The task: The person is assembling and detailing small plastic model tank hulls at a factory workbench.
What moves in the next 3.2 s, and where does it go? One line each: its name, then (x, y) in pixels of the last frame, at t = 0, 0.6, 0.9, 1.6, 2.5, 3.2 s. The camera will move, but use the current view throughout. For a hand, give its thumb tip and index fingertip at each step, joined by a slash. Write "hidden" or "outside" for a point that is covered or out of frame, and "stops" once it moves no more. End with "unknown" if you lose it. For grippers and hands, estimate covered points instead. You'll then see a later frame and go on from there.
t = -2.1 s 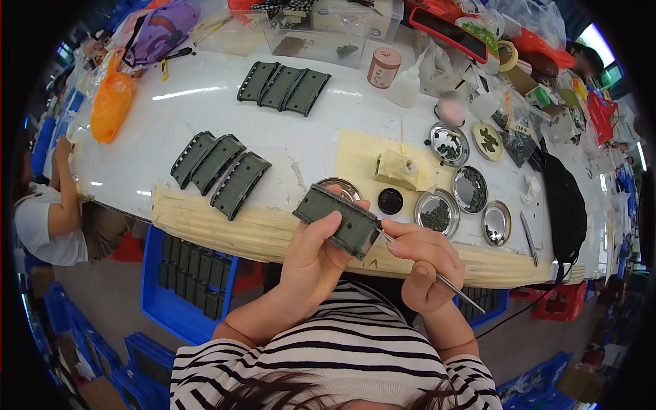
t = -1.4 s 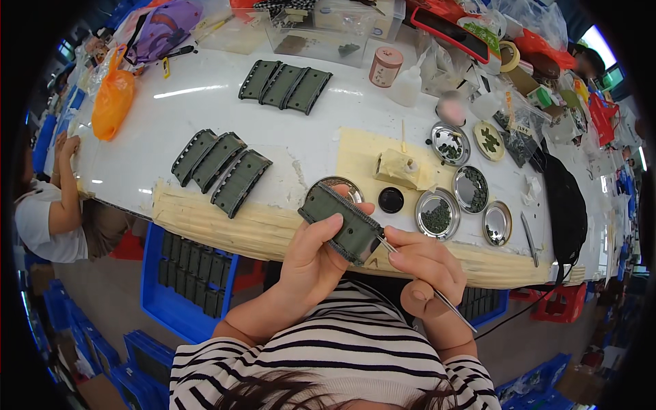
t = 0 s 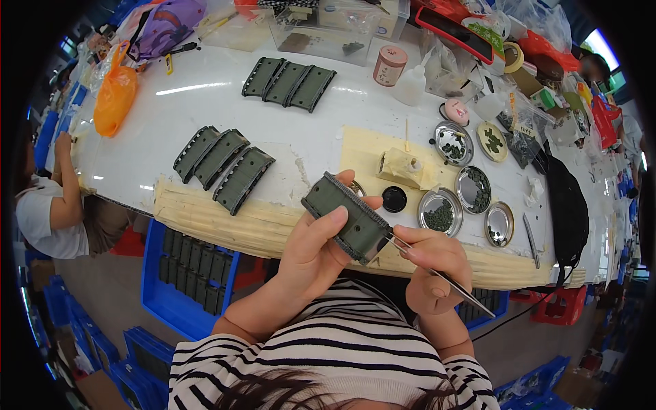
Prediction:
green model tank hull: (346, 217) (350, 213) (353, 216) (353, 217) (331, 212) (287, 195)
metal tweezers: (443, 277) (420, 290) (419, 289) (414, 289) (417, 315) (411, 230)
left hand: (336, 207)/(344, 174) (302, 182)/(348, 190) (305, 184)/(352, 194) (305, 189)/(344, 196) (292, 190)/(333, 154) (282, 188)/(283, 151)
right hand: (425, 288)/(409, 252) (376, 290)/(389, 254) (376, 285)/(387, 251) (368, 281)/(382, 247) (373, 329)/(379, 282) (380, 224)/(379, 213)

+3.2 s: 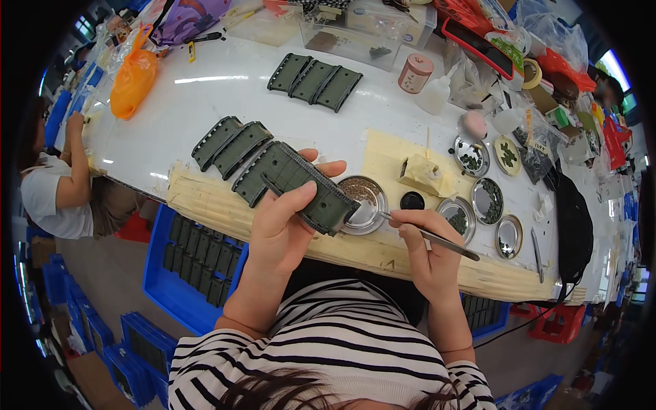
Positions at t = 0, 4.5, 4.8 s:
green model tank hull: (311, 192) (364, 241) (367, 241)
left hand: (308, 184)/(310, 147) (351, 215)/(354, 241) (353, 214)/(356, 239)

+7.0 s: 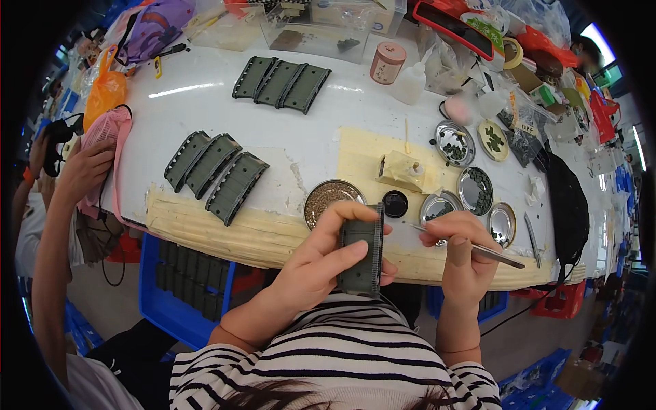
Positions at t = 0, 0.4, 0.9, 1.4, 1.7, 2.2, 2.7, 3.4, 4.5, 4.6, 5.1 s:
green model tank hull: (361, 252) (321, 217) (313, 221) (332, 215) (335, 216) (337, 216) (338, 217) (342, 216) (362, 210) (362, 210) (356, 216)
metal tweezers: (466, 245) (444, 230) (441, 230) (446, 283) (437, 275) (434, 270) (428, 275) (427, 293) (438, 323) (437, 325) (433, 321)
left hand: (361, 238)/(364, 205) (313, 222)/(317, 176) (307, 215)/(318, 186) (321, 205)/(336, 182) (327, 206)/(340, 185) (327, 205)/(344, 185) (328, 206)/(345, 186) (329, 208)/(348, 183) (311, 184)/(374, 190) (313, 183)/(374, 191) (331, 198)/(348, 164)
right hand: (439, 236)/(426, 226) (420, 214)/(418, 208) (415, 213)/(415, 205) (410, 275)/(407, 255) (404, 270)/(392, 256) (403, 265)/(390, 250) (391, 267)/(386, 253) (393, 290)/(385, 263) (395, 334)/(403, 292) (393, 335)/(400, 293) (393, 326)/(400, 285)

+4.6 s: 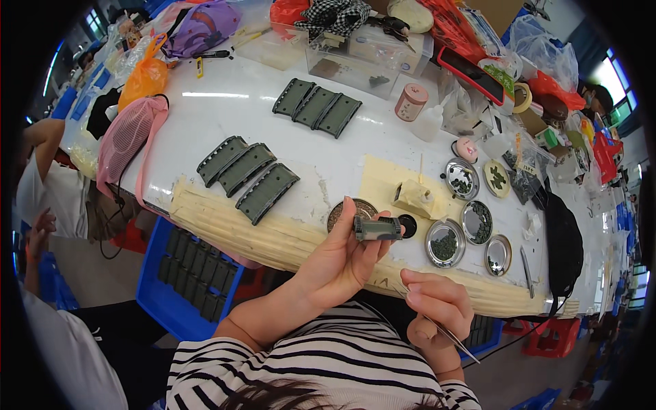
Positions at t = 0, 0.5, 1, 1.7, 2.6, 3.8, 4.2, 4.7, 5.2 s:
metal tweezers: (438, 324) (435, 320) (424, 315) (422, 312) (428, 323) (427, 310) (430, 305) stops
left hand: (337, 199)/(389, 212) (355, 212)/(370, 186) (362, 219)/(361, 180) (361, 219)/(359, 180) (349, 204)/(379, 193) (339, 204)/(388, 218) (338, 205)/(387, 217) (341, 204)/(380, 221) (337, 206)/(382, 218)
right hand: (399, 332)/(408, 294) (399, 324)/(408, 288) (387, 308)/(399, 280) (388, 309)/(399, 278) (390, 333)/(401, 292) (388, 315)/(406, 281) (400, 286)/(409, 270) (403, 283)/(407, 268) (407, 282)/(405, 268)

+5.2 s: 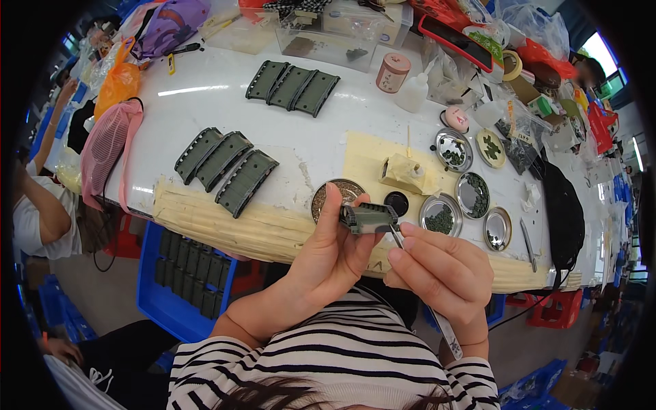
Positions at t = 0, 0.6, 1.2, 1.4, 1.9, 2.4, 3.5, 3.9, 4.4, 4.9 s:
green model tank hull: (369, 218) (375, 215) (392, 241) (381, 238) (372, 234) (375, 234) (381, 238) (379, 238) (348, 237) (371, 244)
metal tweezers: (425, 290) (440, 250) (466, 241) (470, 231) (440, 198) (438, 199) (445, 216) (464, 225) (452, 213) (512, 228)
small glue applicator stick: (417, 168) (417, 168) (417, 168) (417, 168) (418, 163) (415, 162) (405, 186) (419, 181) (422, 163) (422, 163)
left hand: (319, 189)/(369, 198) (329, 188)/(389, 208) (347, 215)/(408, 228) (342, 216)/(407, 226) (340, 212)/(398, 223) (341, 212)/(399, 224) (346, 218)/(403, 228) (345, 219)/(402, 227) (358, 258)/(364, 224) (372, 247)/(382, 219)
right hand: (401, 267)/(397, 253) (396, 236)/(425, 233) (421, 219)/(447, 221) (436, 204)/(450, 205) (425, 172)/(432, 161) (421, 172)/(429, 160) (408, 188)/(413, 176) (427, 187)/(431, 178) (430, 176)/(444, 155) (490, 210)/(494, 198)

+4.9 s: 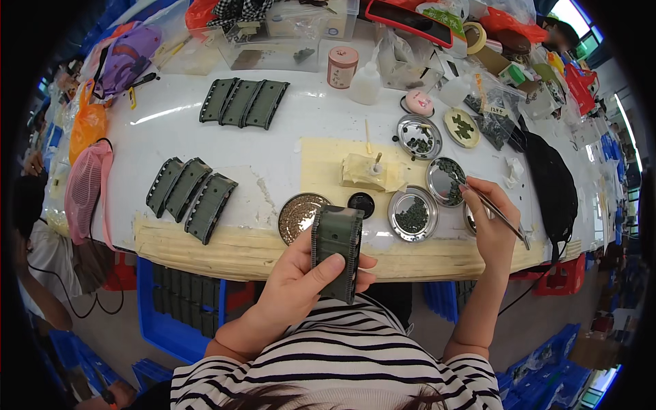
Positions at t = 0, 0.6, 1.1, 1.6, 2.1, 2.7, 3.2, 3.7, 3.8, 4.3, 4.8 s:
green model tank hull: (336, 253) (332, 254) (331, 252) (349, 254) (355, 261) (338, 252) (342, 253) (341, 256) (342, 255) (343, 259) (349, 267)
metal tweezers: (494, 210) (488, 192) (504, 207) (422, 276) (429, 262) (429, 277) (409, 288) (416, 287) (413, 289) (414, 272) (403, 272)
left hand: (336, 257)/(345, 224) (331, 257)/(342, 225) (334, 254)/(345, 220) (328, 233)/(357, 252) (335, 237)/(346, 277) (345, 254)/(304, 187) (349, 261)/(342, 203) (347, 263)/(343, 206) (348, 262)/(342, 206) (349, 264)/(348, 210) (355, 276)/(359, 220)
right hand: (466, 195)/(470, 181) (469, 184)/(468, 187) (477, 190)/(464, 188) (372, 280)/(364, 255) (385, 277)/(375, 256) (385, 284)/(387, 245) (371, 279)/(374, 254) (379, 277)/(377, 255) (376, 279)/(376, 253) (383, 254)/(398, 256) (376, 280)/(393, 270)

